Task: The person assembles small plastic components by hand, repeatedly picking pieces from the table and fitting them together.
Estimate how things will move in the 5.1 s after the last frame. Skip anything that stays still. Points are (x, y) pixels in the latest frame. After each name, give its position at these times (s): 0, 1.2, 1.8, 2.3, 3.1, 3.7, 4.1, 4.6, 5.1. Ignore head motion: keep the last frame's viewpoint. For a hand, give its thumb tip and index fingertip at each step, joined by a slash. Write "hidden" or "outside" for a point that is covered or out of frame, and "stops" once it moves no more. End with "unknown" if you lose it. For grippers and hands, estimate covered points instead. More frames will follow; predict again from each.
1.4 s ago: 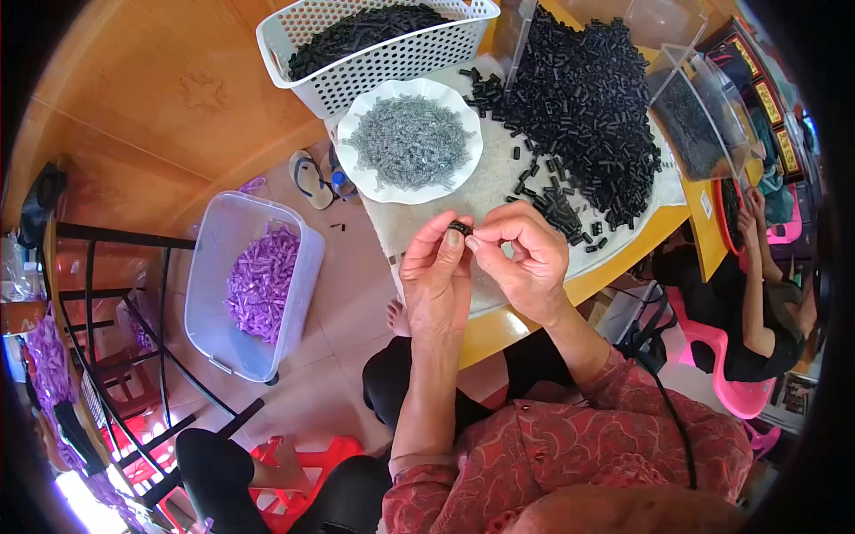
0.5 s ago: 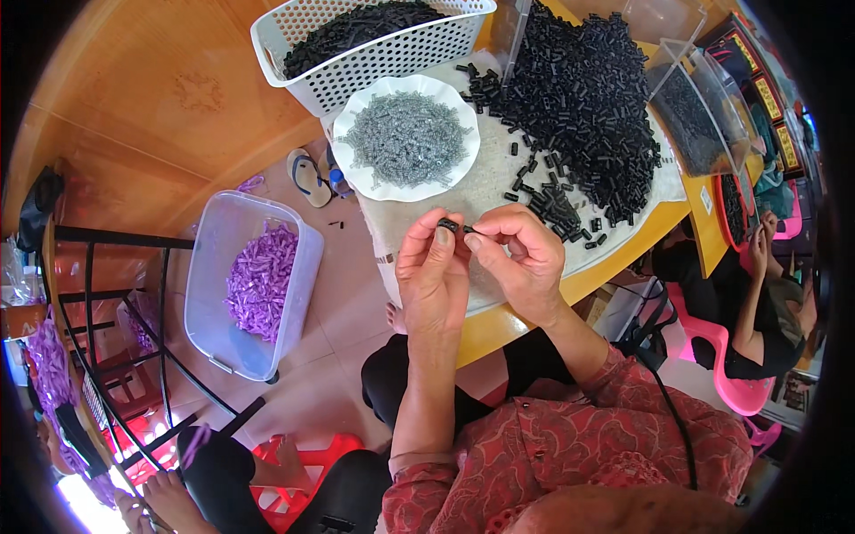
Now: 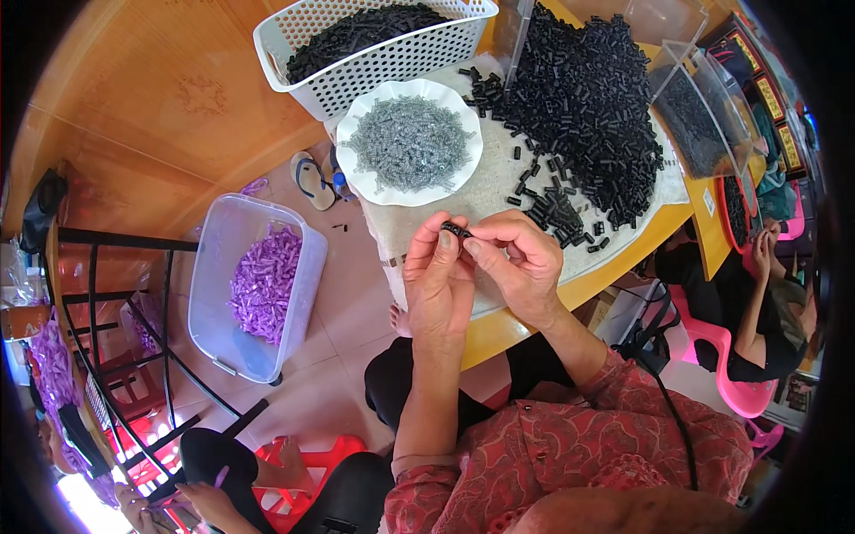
black plastic clip piece: (453, 228) (463, 237) (477, 241) (483, 240) (484, 243) (447, 221) hidden hidden hidden
left hand: (447, 239)/(441, 214) (458, 248)/(455, 222) (467, 245)/(458, 209) (469, 252)/(460, 208) (492, 273)/(472, 220) (454, 231)/(448, 204) (406, 164)/(403, 151) (344, 35)/(326, 36) (434, 212)/(430, 196)
right hand: (477, 244)/(480, 231) (480, 248)/(486, 239) (482, 256)/(482, 220) (487, 259)/(488, 228) (488, 258)/(498, 236) (486, 249)/(492, 218) (496, 260)/(499, 254) (489, 284)/(490, 277) (575, 190)/(578, 186)

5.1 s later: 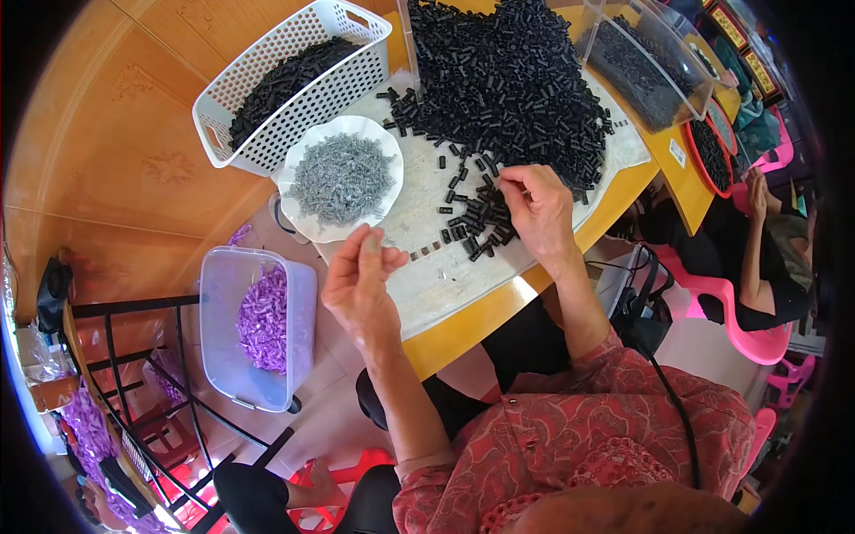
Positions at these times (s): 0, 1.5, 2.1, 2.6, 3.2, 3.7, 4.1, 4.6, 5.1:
black plastic clip piece: hidden (429, 247) (410, 251) (375, 258) (338, 264) (346, 261) (367, 254) (378, 253) (384, 252)
left hand: (365, 243)/(362, 228) (425, 253)/(427, 237) (406, 257)/(406, 233) (371, 264)/(367, 240) (336, 273)/(324, 252) (344, 271)/(331, 248) (365, 266)/(356, 240) (375, 266)/(363, 242) (381, 265)/(369, 241)
right hand: (509, 184)/(510, 179) (439, 250)/(437, 237) (427, 254)/(423, 242) (427, 250)/(428, 245) (404, 238)/(403, 233) (406, 240)/(409, 235) (406, 256)/(405, 250) (397, 263)/(399, 254) (403, 261)/(408, 256)

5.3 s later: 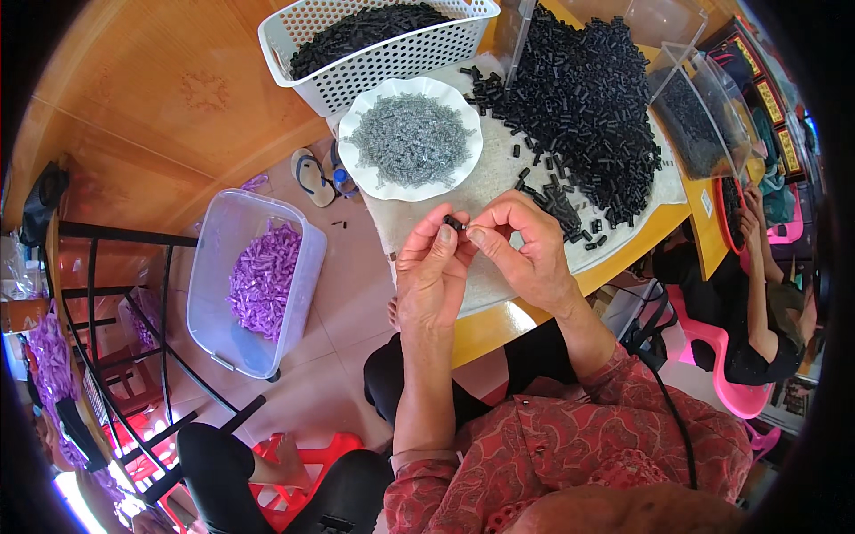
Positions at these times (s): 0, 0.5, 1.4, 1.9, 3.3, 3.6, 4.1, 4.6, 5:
black plastic clip piece: (453, 223) (452, 222) (467, 227) (470, 230) (476, 233) (467, 233) (468, 231) (465, 228) (460, 228)
black plastic clip piece: hidden hidden hidden hidden hidden hidden hidden (547, 182) (494, 226)
left hand: (444, 235)/(443, 208) (446, 234)/(440, 207) (459, 235)/(455, 211) (459, 233)/(463, 218) (466, 238)/(470, 211) (454, 237)/(458, 218) (456, 233)/(463, 216) (453, 233)/(457, 211) (447, 231)/(450, 209)
right hand: (478, 235)/(483, 233) (480, 230)/(485, 227) (491, 229)/(494, 223) (490, 236)/(496, 228) (499, 241)/(499, 227) (493, 246)/(492, 235) (560, 192)/(559, 185) (554, 190)/(552, 182) (504, 234)/(500, 220)

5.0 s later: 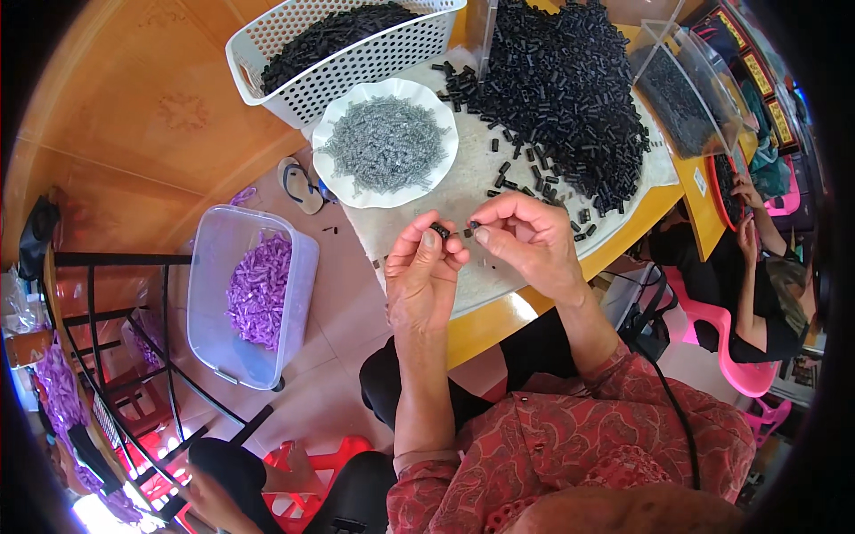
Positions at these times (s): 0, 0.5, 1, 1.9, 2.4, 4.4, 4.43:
black plastic clip piece: (440, 231) (434, 229) (428, 229) (430, 237) (437, 234) (459, 239) (459, 239)
black plastic clip piece: (474, 226) (451, 231) (441, 237) hidden hidden hidden hidden
left hand: (427, 235)/(428, 212) (422, 235)/(423, 212) (415, 235)/(415, 212) (422, 241)/(418, 220) (431, 240)/(427, 219) (466, 266)/(440, 216) (466, 266)/(440, 215)
right hand: (486, 234)/(480, 220) (470, 237)/(457, 224) (455, 241)/(448, 233) (447, 251)/(448, 240) (454, 242)/(458, 235) (458, 250)/(469, 227) (458, 250)/(469, 227)

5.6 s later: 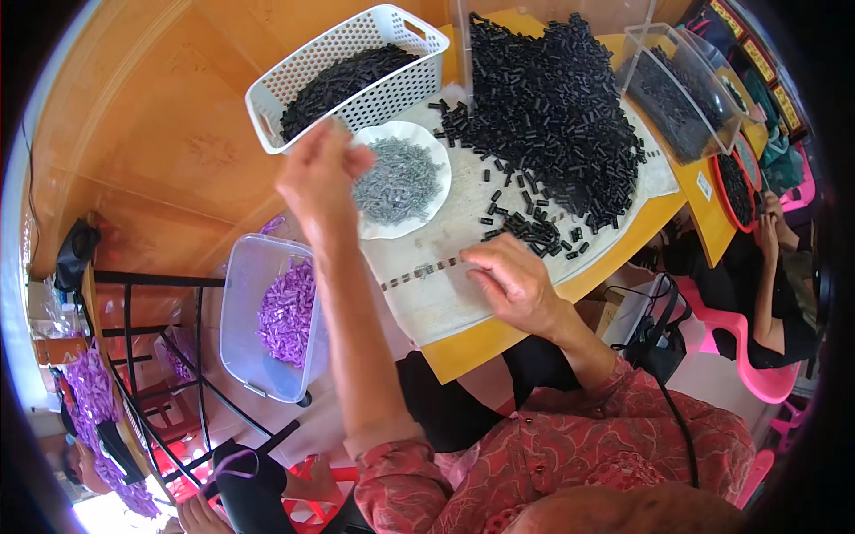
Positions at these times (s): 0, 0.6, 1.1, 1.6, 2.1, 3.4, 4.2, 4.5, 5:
black plastic clip piece: hidden hidden (524, 197) (474, 238) (449, 253) (459, 249) (457, 253) (445, 252) (441, 253)
left hand: (340, 125)/(339, 121) (391, 223)/(387, 210) (454, 255)/(451, 243) (458, 256)/(456, 239) (444, 259)/(448, 237) (453, 260)/(454, 239) (449, 262)/(450, 245) (445, 262)/(442, 242) (440, 260)/(436, 243)
right hand: (482, 271)/(475, 258) (527, 225)/(527, 219) (529, 204)/(533, 198) (483, 247)/(487, 231) (467, 261)/(468, 241) (472, 247)/(465, 249) (467, 253)/(464, 246) (471, 211)/(459, 199) (468, 208)/(446, 191)

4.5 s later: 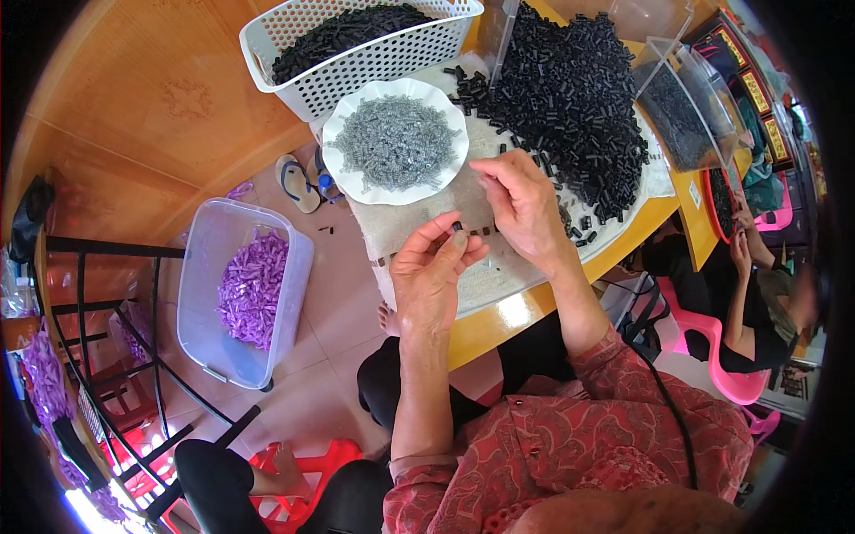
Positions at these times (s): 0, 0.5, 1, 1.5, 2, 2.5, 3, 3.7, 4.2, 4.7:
black plastic clip piece: (457, 227) (452, 227) (451, 227) (442, 225) (440, 227) (452, 230) (433, 230) stops
small silvery spring: hidden hidden (458, 181) (471, 220) (452, 229) hidden hidden hidden hidden hidden
left hand: (456, 238)/(454, 215) (451, 236)/(447, 217) (453, 238)/(445, 212) (435, 237)/(434, 211) (429, 236)/(425, 211) (445, 240)/(441, 216) (425, 240)/(424, 218) stops
right hand: (487, 185)/(477, 171) (479, 182)/(460, 161) (475, 191)/(471, 183) (484, 229)/(482, 217) (466, 236)/(466, 229) (469, 239)/(476, 232) (474, 249)/(475, 241) (537, 202)/(540, 198) (559, 209)/(557, 199) (558, 213)/(557, 204)

